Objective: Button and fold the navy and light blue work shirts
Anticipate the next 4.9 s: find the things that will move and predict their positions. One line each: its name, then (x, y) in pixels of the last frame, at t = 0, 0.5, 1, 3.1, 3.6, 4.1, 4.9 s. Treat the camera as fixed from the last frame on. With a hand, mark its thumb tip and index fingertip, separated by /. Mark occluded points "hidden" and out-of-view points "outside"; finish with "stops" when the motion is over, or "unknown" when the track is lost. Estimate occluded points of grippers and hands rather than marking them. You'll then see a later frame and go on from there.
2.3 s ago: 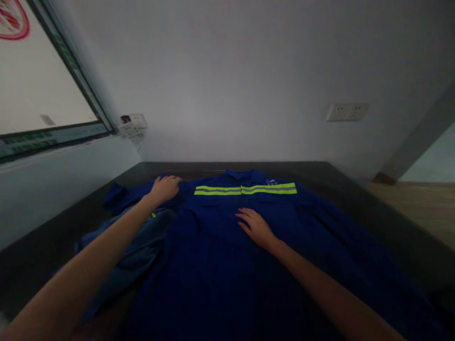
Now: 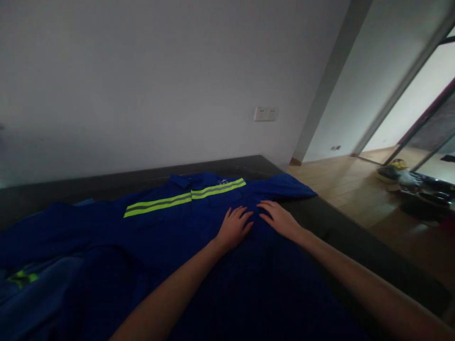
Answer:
navy work shirt with reflective stripe: (206, 242) (204, 251) (208, 260) hidden hidden (204, 285) (205, 253)
left hand: (251, 223)/(253, 212) (157, 244)/(162, 234) (126, 271)/(133, 247) unknown
right hand: (260, 213)/(256, 205) (254, 232)/(249, 219) (262, 231)/(254, 219) unknown

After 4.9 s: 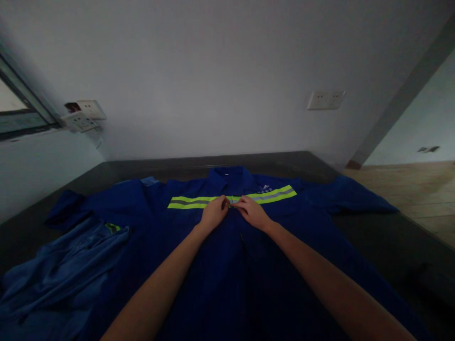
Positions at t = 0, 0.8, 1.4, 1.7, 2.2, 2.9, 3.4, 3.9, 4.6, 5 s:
right hand: (239, 208)/(231, 207) (241, 212)/(238, 210) (245, 196)/(243, 194) (243, 201)/(240, 199) (245, 199)/(240, 197) (240, 201)/(239, 192) (239, 202)/(238, 203) (238, 202)/(239, 197) (238, 203)/(232, 201) (235, 199)/(230, 199)

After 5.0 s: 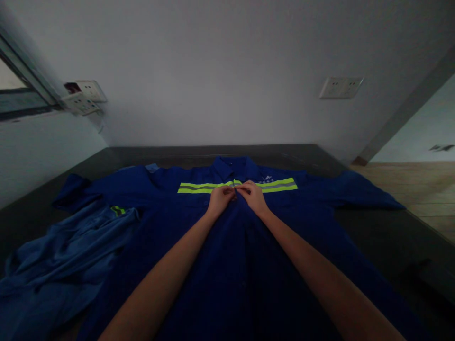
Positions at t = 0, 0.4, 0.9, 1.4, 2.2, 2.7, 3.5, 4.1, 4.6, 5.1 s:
right hand: (238, 189)/(233, 188) (235, 187)/(234, 185) (242, 190)/(239, 187) (240, 192)/(236, 190) (239, 196)/(236, 189) (238, 195)/(239, 191) (238, 193)/(239, 192) (236, 194)/(241, 193) (245, 202)/(245, 194) (241, 182)/(240, 183)

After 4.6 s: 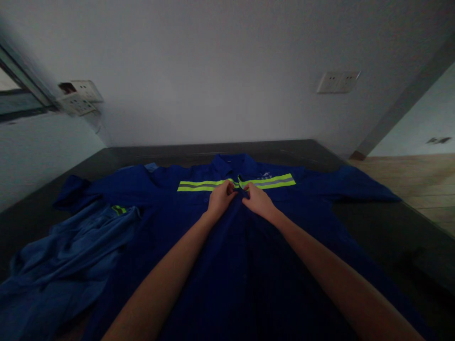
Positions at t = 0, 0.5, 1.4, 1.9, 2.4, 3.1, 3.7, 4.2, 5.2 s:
right hand: (245, 199)/(244, 190) (240, 179)/(239, 179) (242, 189)/(237, 186) (242, 187)/(239, 186) (239, 189)/(238, 189) (239, 192)/(239, 190) (240, 187)/(239, 189) (237, 188)/(237, 189) (237, 185)/(241, 188)

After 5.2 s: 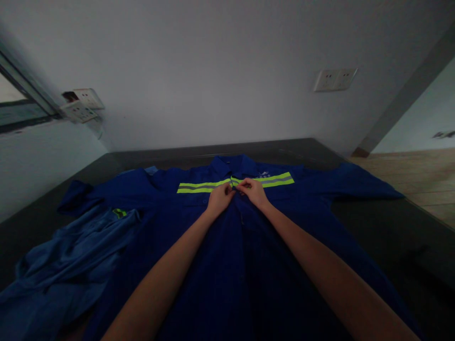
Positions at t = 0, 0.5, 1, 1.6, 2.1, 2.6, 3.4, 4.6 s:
left hand: (233, 192)/(231, 194) (231, 189)/(233, 193) (232, 188)/(233, 190) (230, 193)/(232, 183) (228, 188)/(226, 179) (226, 186)/(224, 177) (216, 193)/(214, 183) (234, 210)/(230, 208)

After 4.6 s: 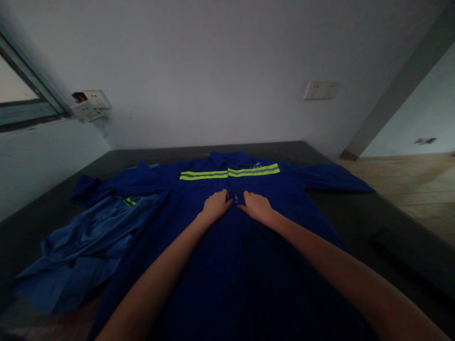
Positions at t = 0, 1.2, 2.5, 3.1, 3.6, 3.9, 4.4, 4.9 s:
right hand: (239, 206)/(244, 199) (240, 199)/(240, 193) (239, 196)/(236, 193) (239, 196)/(234, 194) (239, 197)/(235, 193) (244, 190)/(238, 189) (237, 197)/(236, 197) (235, 199)/(235, 199)

